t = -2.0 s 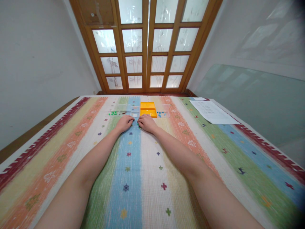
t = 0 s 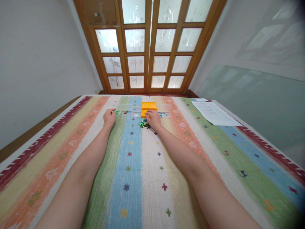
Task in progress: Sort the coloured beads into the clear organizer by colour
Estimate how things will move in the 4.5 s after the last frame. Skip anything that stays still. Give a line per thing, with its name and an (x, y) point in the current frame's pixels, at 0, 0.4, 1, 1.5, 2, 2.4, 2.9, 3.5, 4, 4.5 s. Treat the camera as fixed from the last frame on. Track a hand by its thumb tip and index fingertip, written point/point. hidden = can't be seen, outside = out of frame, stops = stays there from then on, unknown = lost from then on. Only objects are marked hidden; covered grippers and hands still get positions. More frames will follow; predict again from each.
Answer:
small green bead: hidden hidden hidden hidden hidden (135, 119) (120, 111) hidden hidden hidden
left hand: (113, 112)/(116, 110) (119, 113)/(122, 112) (122, 114)/(125, 114) (132, 119)/(134, 119) (138, 125)/(140, 126) (135, 121)/(137, 121) (121, 112)/(121, 111) (121, 113)/(123, 111) (137, 124)/(142, 122) (138, 125)/(141, 125)
right hand: (147, 115)/(144, 114) (140, 121)/(139, 121) (138, 122)/(138, 123) (150, 112)/(148, 112) (148, 114)/(146, 113) (147, 114)/(145, 115) stops

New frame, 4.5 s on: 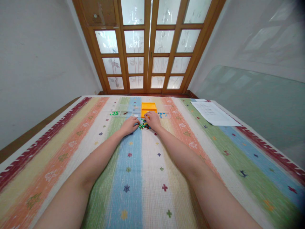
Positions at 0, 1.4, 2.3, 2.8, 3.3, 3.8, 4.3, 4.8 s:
small blue bead: hidden (145, 116) (147, 116) (147, 116) (147, 116) (153, 112) (163, 112) hidden
left hand: (138, 125)/(141, 126) (127, 117)/(130, 117) (126, 116)/(128, 113) (127, 117)/(128, 112) (131, 120)/(133, 115) stops
right hand: (145, 116)/(144, 117) (145, 116)/(144, 117) (148, 117)/(148, 119) (148, 117)/(148, 119) (148, 117)/(148, 119) (154, 113)/(153, 114) (166, 114)/(163, 114) (162, 116)/(159, 114)

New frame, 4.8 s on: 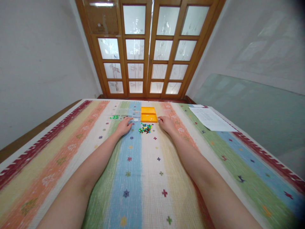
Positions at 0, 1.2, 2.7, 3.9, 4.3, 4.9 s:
small green bead: hidden hidden (135, 125) (118, 114) hidden hidden
left hand: (131, 124)/(134, 119) (140, 129)/(143, 125) (135, 127)/(136, 127) (118, 116)/(119, 115) unknown
right hand: (161, 120)/(159, 118) (159, 120)/(157, 120) (159, 121)/(156, 120) (158, 121)/(156, 120) (158, 121)/(156, 120) (151, 128)/(150, 128)

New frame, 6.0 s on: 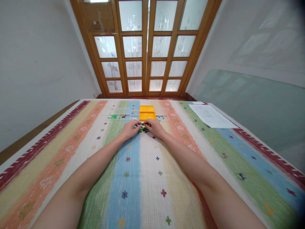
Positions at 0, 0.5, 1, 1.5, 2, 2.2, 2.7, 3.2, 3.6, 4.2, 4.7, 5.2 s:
small brown bead: (141, 123) (138, 122) (126, 117) (122, 117) hidden hidden hidden hidden hidden hidden hidden hidden
small green bead: hidden hidden hidden hidden hidden hidden hidden hidden (134, 125) (133, 122) (123, 117) (115, 116)
left hand: (141, 126)/(142, 125) (139, 123)/(139, 124) (126, 119)/(126, 117) (123, 117)/(122, 115) (125, 118)/(125, 115) (125, 118)/(126, 115) (132, 125)/(134, 124) (133, 127)/(136, 127) (134, 127)/(135, 127) (132, 125)/(134, 125) (123, 118)/(124, 117) (114, 117)/(113, 113)
right hand: (145, 125)/(143, 125) (144, 126)/(143, 127) (145, 125)/(144, 126) (148, 123)/(148, 124) (145, 127)/(144, 126) (146, 127)/(144, 127) (146, 128)/(146, 128) (146, 127)/(146, 127) (151, 120)/(149, 121) (154, 119)/(152, 119) stops

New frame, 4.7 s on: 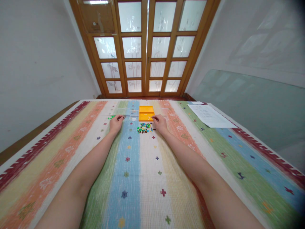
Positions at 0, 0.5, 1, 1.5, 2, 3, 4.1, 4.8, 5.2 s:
small green bead: (123, 117) (114, 116) hidden hidden hidden hidden hidden hidden hidden
small green bead: hidden hidden hidden hidden (133, 123) (113, 116) hidden hidden hidden
left hand: (122, 118)/(123, 117) (113, 117)/(113, 113) (126, 121)/(129, 119) (136, 129)/(140, 128) (133, 125)/(135, 125) (113, 117)/(114, 114) (135, 128)/(137, 128) (139, 132)/(140, 132) (139, 134)/(141, 133)
right hand: (154, 119)/(152, 119) (154, 119)/(151, 119) (154, 119)/(151, 115) (153, 120)/(150, 119) (152, 120)/(150, 120) (152, 121)/(149, 121) (141, 131)/(140, 131) (143, 130)/(142, 130) (144, 128)/(143, 128)

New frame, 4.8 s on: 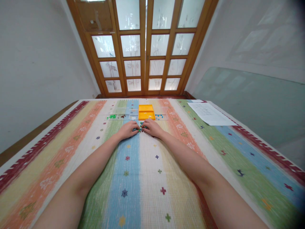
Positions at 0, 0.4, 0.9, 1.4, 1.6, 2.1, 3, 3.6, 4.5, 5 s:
small green bead: hidden hidden hidden (133, 121) (128, 118) (110, 116) hidden hidden hidden hidden
small brown bead: hidden hidden hidden hidden hidden hidden hidden (134, 122) (121, 116) hidden
left hand: (138, 131)/(140, 131) (139, 133)/(141, 132) (141, 134)/(142, 134) (133, 123)/(135, 122) (128, 120)/(129, 117) (109, 115)/(109, 114) (138, 131)/(139, 132) (135, 125)/(135, 125) (121, 116)/(121, 116) (125, 120)/(127, 117)
right hand: (142, 129)/(142, 129) (144, 127)/(143, 127) (147, 124)/(145, 124) (143, 128)/(141, 128) (144, 127)/(142, 128) (144, 127)/(142, 127) (144, 126)/(143, 126) (144, 126)/(143, 126) (146, 124)/(145, 125) (148, 122)/(147, 123)

